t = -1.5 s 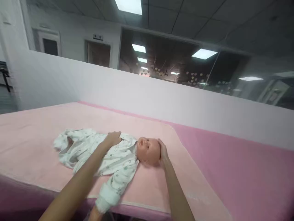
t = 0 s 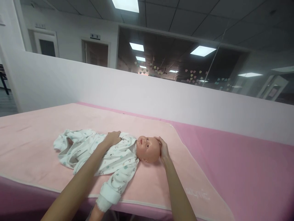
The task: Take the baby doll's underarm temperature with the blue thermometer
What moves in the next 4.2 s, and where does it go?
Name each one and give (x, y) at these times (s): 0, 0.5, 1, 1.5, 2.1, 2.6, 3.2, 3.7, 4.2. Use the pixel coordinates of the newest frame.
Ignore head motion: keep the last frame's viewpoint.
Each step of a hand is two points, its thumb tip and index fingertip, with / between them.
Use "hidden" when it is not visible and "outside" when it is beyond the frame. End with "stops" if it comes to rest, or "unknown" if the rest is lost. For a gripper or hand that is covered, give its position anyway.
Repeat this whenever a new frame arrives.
right hand: (158, 137)/(154, 138) (157, 136)/(152, 139) (159, 136)/(155, 136) (157, 138)/(155, 137) (163, 137)/(160, 135) (157, 137)/(153, 138) (156, 137)/(150, 140) (159, 137)/(154, 138) (157, 137)/(150, 140)

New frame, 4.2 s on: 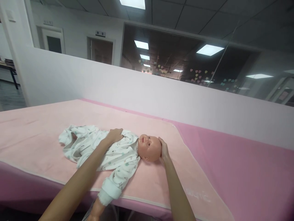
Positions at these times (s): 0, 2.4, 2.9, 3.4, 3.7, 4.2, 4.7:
left hand: (121, 135)/(122, 133) (121, 135)/(122, 133) (121, 135)/(122, 133) (121, 135)/(122, 133) (121, 135)/(122, 133) (129, 136)/(130, 134) (126, 127)/(127, 132)
right hand: (158, 136)/(151, 139) (159, 136)/(153, 137) (159, 135)/(152, 138) (158, 136)/(153, 139) (159, 136)/(153, 139) (160, 134)/(155, 137) (133, 137)/(132, 138)

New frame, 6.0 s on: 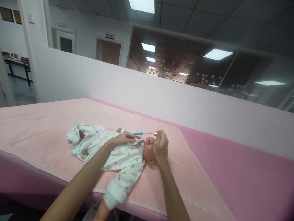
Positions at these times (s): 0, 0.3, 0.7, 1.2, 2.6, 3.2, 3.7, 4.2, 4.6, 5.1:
blue thermometer: (144, 133) (140, 133) (137, 131) (137, 130) (156, 182) (147, 169) hidden hidden hidden hidden
left hand: (135, 141)/(139, 140) (131, 129)/(132, 130) (128, 125)/(130, 124) (127, 127)/(128, 124) (137, 144)/(140, 143) (138, 147)/(140, 146) (136, 139)/(136, 140) (136, 143)/(138, 143) (136, 141)/(138, 143) (134, 143)/(137, 144)
right hand: (160, 131)/(155, 136) (154, 134)/(150, 141) (149, 135)/(145, 136) (150, 135)/(146, 133) (167, 192)/(164, 187) (152, 176)/(150, 183) (131, 147)/(129, 145) (138, 145)/(136, 142) stops

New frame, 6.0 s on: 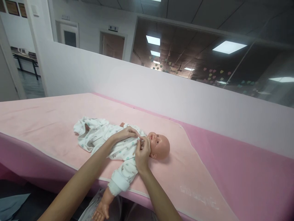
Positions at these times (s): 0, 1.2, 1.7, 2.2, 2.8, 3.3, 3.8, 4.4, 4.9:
left hand: (138, 137)/(141, 138) (139, 137)/(142, 137) (128, 136)/(132, 136) (127, 144)/(131, 137) (126, 141)/(127, 136) (127, 140)/(126, 139) (126, 140)/(126, 137) (126, 140)/(127, 133) (125, 141)/(128, 136)
right hand: (140, 140)/(139, 138) (140, 140)/(140, 137) (130, 140)/(127, 137) (131, 141)/(129, 141) (132, 139)/(129, 140) (132, 138)/(129, 137) stops

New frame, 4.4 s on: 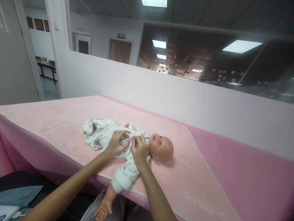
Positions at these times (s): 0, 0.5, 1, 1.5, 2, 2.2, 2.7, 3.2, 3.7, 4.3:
left hand: (129, 141)/(131, 134) (128, 141)/(131, 136) (125, 140)/(129, 137) stops
right hand: (135, 139)/(132, 138) (134, 139)/(132, 137) (134, 139)/(131, 138) (134, 139)/(131, 137) (134, 139)/(132, 138) (132, 141)/(130, 138) (130, 143)/(129, 137) (130, 142)/(129, 136) stops

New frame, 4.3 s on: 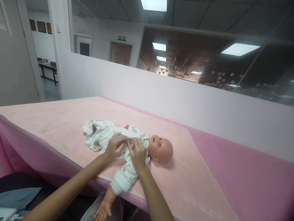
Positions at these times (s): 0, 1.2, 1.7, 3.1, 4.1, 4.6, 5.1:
left hand: (125, 140)/(130, 140) (117, 142)/(120, 140) (117, 142)/(121, 141) (118, 142)/(119, 139) (117, 134)/(117, 133) (136, 127)/(138, 125) (141, 131)/(143, 132)
right hand: (130, 142)/(130, 138) (122, 141)/(122, 142) (122, 140)/(123, 141) (123, 140)/(123, 140) (143, 141)/(140, 142) (151, 160)/(151, 163) (178, 165)/(179, 177)

